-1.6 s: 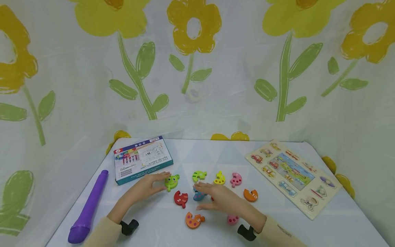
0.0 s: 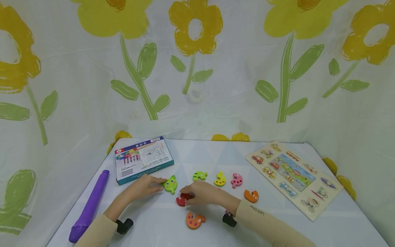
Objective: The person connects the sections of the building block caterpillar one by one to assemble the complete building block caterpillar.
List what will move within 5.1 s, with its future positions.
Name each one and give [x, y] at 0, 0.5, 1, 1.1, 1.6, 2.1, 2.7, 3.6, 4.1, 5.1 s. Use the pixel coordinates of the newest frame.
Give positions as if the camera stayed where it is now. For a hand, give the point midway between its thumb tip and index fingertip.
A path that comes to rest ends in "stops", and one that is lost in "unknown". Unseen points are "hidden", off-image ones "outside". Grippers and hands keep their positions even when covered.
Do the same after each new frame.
red caterpillar block: [183, 200] [182, 200] [180, 197] [179, 196] [177, 194] [176, 194] [176, 195] [174, 198] stops
right hand: [181, 200] [180, 200] [179, 198] [178, 196] [175, 195] [175, 196] [176, 194] [176, 199] [178, 201] [194, 214]

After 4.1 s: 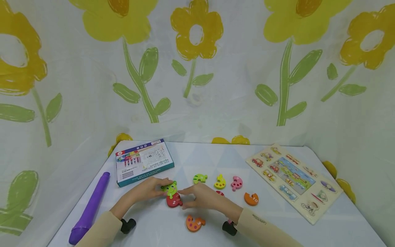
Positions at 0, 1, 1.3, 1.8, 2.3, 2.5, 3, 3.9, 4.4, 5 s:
orange spotted caterpillar block: [195, 224] [195, 224] [195, 224] [194, 223] [194, 223] [194, 222] [192, 221] [189, 224] [188, 223] [188, 216]
right hand: [178, 203] [194, 216] [197, 224] [200, 231] [202, 235] [203, 231] [197, 222] [184, 224] [184, 223] [183, 216]

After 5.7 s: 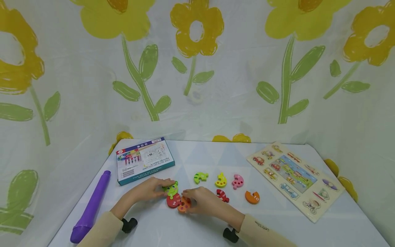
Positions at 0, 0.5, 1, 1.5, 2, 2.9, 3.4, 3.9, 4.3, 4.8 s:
right hand: [181, 206] [180, 205] [180, 206] [180, 207] [179, 209] [183, 207] [192, 202] [198, 198] [202, 195] [211, 198]

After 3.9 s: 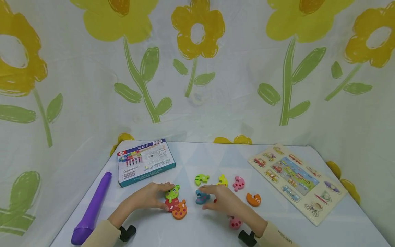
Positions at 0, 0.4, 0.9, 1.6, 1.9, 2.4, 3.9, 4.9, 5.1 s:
green caterpillar head block: [173, 192] [173, 192] [173, 192] [175, 194] [177, 195] [178, 197] [180, 200] stops
orange spotted caterpillar block: [180, 211] [180, 211] [179, 211] [179, 213] [180, 216] [180, 218] stops
pink spotted caterpillar block: [235, 222] [235, 222] [235, 222] [236, 220] [236, 221] [235, 221] [196, 214] [191, 214] [191, 214]
left hand: [171, 199] [171, 198] [171, 198] [173, 200] [175, 201] [175, 203] [178, 205] stops
right hand: [199, 200] [203, 197] [212, 200] [229, 221] [231, 225] [232, 225] [191, 215] [186, 217] [186, 216]

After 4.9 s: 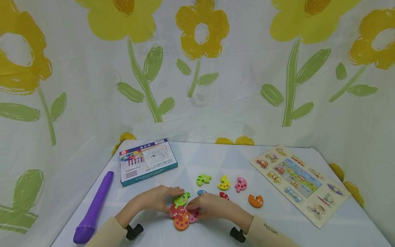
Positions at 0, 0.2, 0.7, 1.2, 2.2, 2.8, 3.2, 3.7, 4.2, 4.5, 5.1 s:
orange spotted caterpillar block: [182, 222] [182, 221] [180, 219] [178, 219] [176, 218] hidden hidden hidden [175, 217] stops
right hand: [188, 217] [188, 217] [186, 214] [185, 215] [207, 184] [207, 184] [209, 187] [204, 185] [202, 185] stops

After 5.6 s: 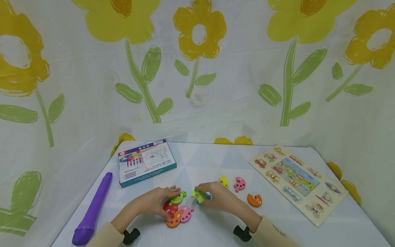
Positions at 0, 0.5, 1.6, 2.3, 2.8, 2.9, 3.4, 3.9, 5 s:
green striped caterpillar block: [199, 196] [196, 204] [193, 211] stops
right hand: [196, 197] [193, 207] [188, 215] [189, 217] [192, 217] [193, 217] [199, 210] [201, 198] [202, 198]

